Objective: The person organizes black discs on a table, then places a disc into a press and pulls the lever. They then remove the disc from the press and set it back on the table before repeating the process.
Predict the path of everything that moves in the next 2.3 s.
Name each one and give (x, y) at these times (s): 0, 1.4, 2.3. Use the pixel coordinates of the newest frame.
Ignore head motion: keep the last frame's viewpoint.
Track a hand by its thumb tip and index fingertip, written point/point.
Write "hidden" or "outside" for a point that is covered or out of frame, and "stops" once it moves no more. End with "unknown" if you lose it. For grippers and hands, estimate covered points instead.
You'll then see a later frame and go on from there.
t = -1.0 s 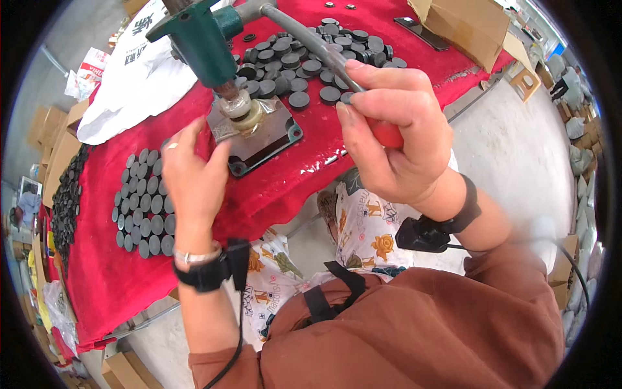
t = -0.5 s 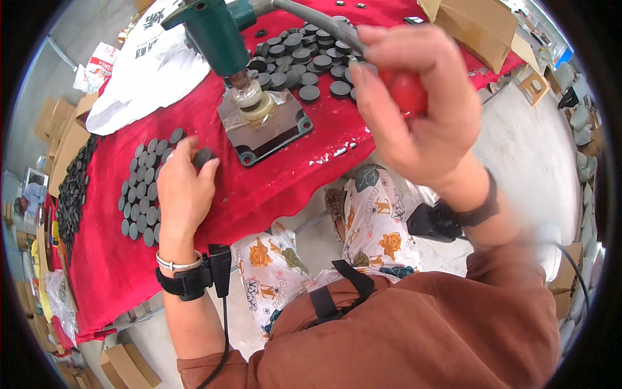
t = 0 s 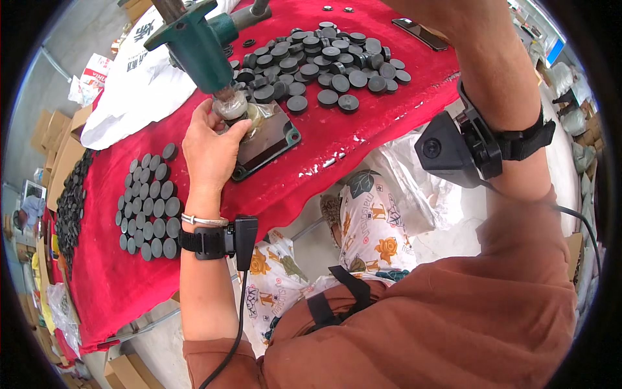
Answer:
metal press lever with red knob: (260, 6) outside (312, 43)
left hand: (243, 122)/(216, 102) (227, 148)/(202, 127) (252, 118)/(215, 99)

